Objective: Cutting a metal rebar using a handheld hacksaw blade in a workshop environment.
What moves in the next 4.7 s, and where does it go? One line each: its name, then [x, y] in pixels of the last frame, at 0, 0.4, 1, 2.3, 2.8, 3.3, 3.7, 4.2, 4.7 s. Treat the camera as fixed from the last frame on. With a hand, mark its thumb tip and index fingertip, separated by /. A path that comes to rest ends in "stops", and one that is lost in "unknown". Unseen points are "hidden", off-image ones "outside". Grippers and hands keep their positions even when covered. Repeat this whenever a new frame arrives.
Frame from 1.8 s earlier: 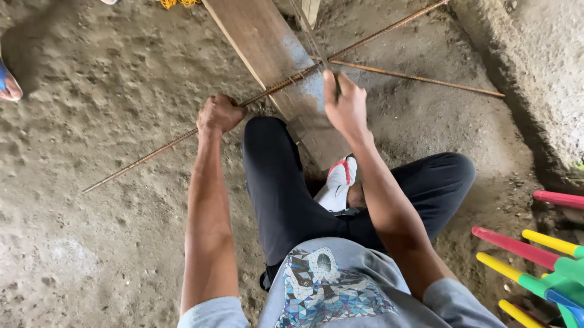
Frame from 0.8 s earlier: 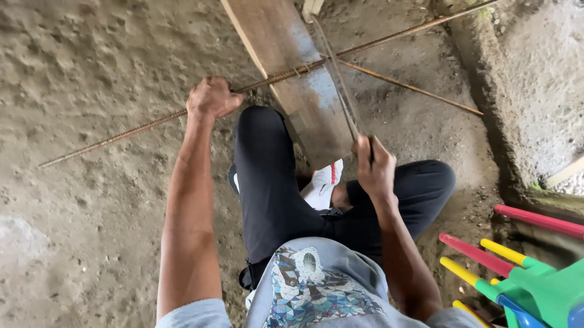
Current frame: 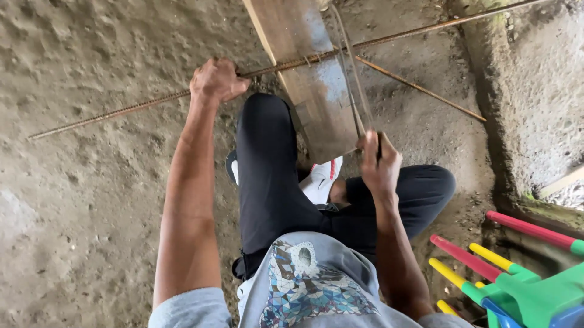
metal-framed hacksaw: [352, 77] [346, 46] [341, 27] [340, 20] [343, 30] [352, 85] [343, 40] [339, 13] [351, 77]
left hand: [244, 84]/[229, 88] [245, 83]/[232, 90] [242, 87]/[236, 88] [242, 86]/[243, 88] [244, 84]/[236, 88] [245, 83]/[233, 88] [245, 79]/[232, 87] [247, 81]/[235, 88] [244, 83]/[236, 82]
right hand: [373, 132]/[361, 148] [362, 101]/[355, 120] [356, 76]/[350, 95] [353, 68]/[347, 85] [355, 84]/[350, 96] [371, 139]/[360, 155] [361, 101]/[353, 119] [351, 68]/[345, 88] [369, 132]/[362, 151]

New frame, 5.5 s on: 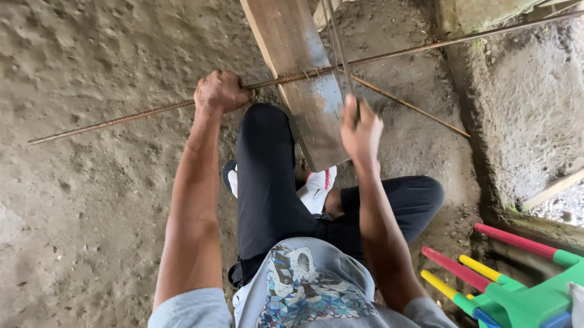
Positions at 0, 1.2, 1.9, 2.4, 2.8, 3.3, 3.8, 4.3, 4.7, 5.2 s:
metal-framed hacksaw: [339, 47] [348, 106] [348, 103] [346, 90] [338, 40] [351, 108] [345, 74] [336, 31] [350, 102] [342, 58]
right hand: [352, 104]/[346, 121] [365, 158]/[356, 173] [364, 153]/[356, 166] [363, 144]/[357, 159] [349, 85]/[344, 104] [371, 165]/[363, 179] [362, 127]/[353, 143] [343, 64]/[339, 87] [364, 159]/[359, 169] [356, 112]/[348, 124]

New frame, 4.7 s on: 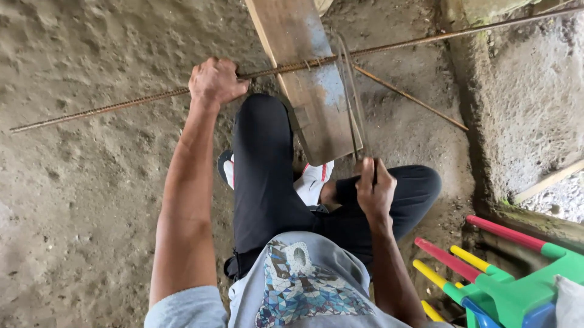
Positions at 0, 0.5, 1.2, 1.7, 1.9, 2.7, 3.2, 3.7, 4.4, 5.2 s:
metal-framed hacksaw: [354, 100] [348, 53] [338, 37] [358, 98] [359, 94] [352, 55] [355, 106] [350, 85] [352, 98] [359, 111]
right hand: [367, 159]/[361, 169] [360, 111]/[351, 123] [342, 81]/[345, 70] [370, 151]/[362, 160] [371, 148]/[361, 153] [350, 105]/[348, 106] [363, 159]/[359, 159] [359, 144]/[352, 140] [370, 159]/[358, 163] [383, 169]/[365, 188]

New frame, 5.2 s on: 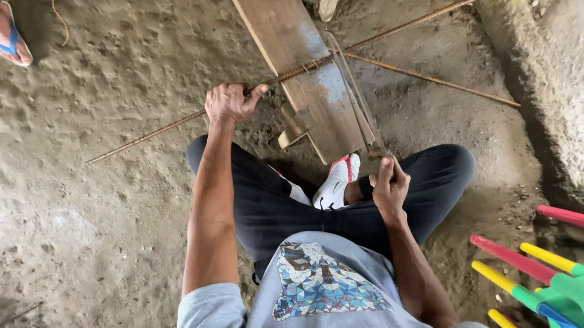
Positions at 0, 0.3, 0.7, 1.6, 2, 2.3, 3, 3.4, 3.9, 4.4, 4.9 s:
metal-framed hacksaw: [357, 100] [334, 28] [351, 85] [325, 9] [341, 41] [342, 62] [350, 71] [339, 34] [347, 69] [355, 103] [344, 57]
left hand: [262, 87]/[243, 100] [266, 85]/[246, 100] [263, 87]/[241, 103] [263, 79]/[239, 94] [265, 85]/[245, 101] [264, 85]/[244, 99] [264, 84]/[245, 100] [252, 76]/[244, 93] [265, 85]/[247, 98] stops
right hand: [390, 155]/[376, 178] [349, 73]/[338, 89] [384, 141]/[367, 156] [350, 54]/[346, 67] [353, 85]/[348, 84] [371, 119]/[357, 131] [378, 128]/[363, 137] [357, 82]/[346, 86] [366, 127]/[359, 127] [378, 158]/[367, 163] [366, 113]/[356, 116]

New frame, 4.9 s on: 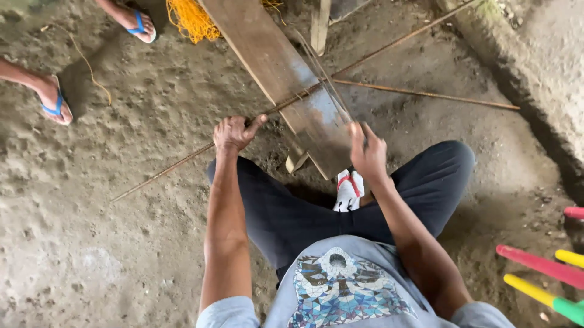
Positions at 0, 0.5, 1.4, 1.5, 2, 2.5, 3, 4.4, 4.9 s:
metal-framed hacksaw: [328, 82] [311, 57] [342, 114] [342, 117] [334, 96] [323, 69] [328, 75] [333, 89] [342, 108]
right hand: [353, 128]/[346, 132] [337, 102]/[330, 108] [363, 159]/[359, 166] [365, 166]/[360, 173] [365, 145]/[354, 148] [347, 104]/[334, 111] [355, 114]/[340, 121] [356, 125]/[345, 128] [371, 159]/[366, 164]

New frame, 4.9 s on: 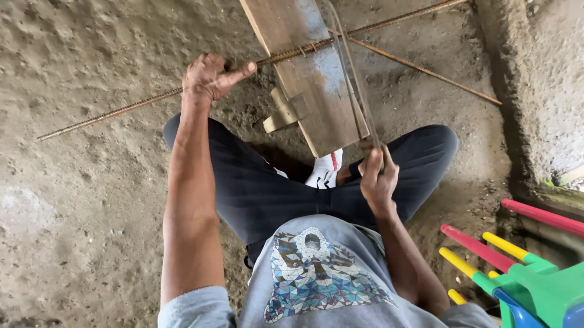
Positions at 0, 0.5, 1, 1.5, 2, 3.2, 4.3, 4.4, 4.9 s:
metal-framed hacksaw: [353, 77] [350, 54] [344, 21] [352, 48] [351, 83] [343, 53] outside outside [341, 16]
left hand: [251, 62]/[219, 74] [235, 52]/[226, 73] [233, 54]/[228, 73] [234, 58]/[229, 73] [232, 57]/[226, 72] [257, 66]/[224, 84] [258, 65]/[229, 85] [258, 65]/[229, 85] [257, 70]/[228, 84]
right hand: [374, 145]/[365, 147] [370, 111]/[354, 113] [357, 70]/[341, 73] [371, 113]/[356, 113] [373, 146]/[361, 147] [352, 122]/[349, 121] [354, 61]/[338, 62] [351, 56]/[337, 61] [354, 87]/[345, 89]

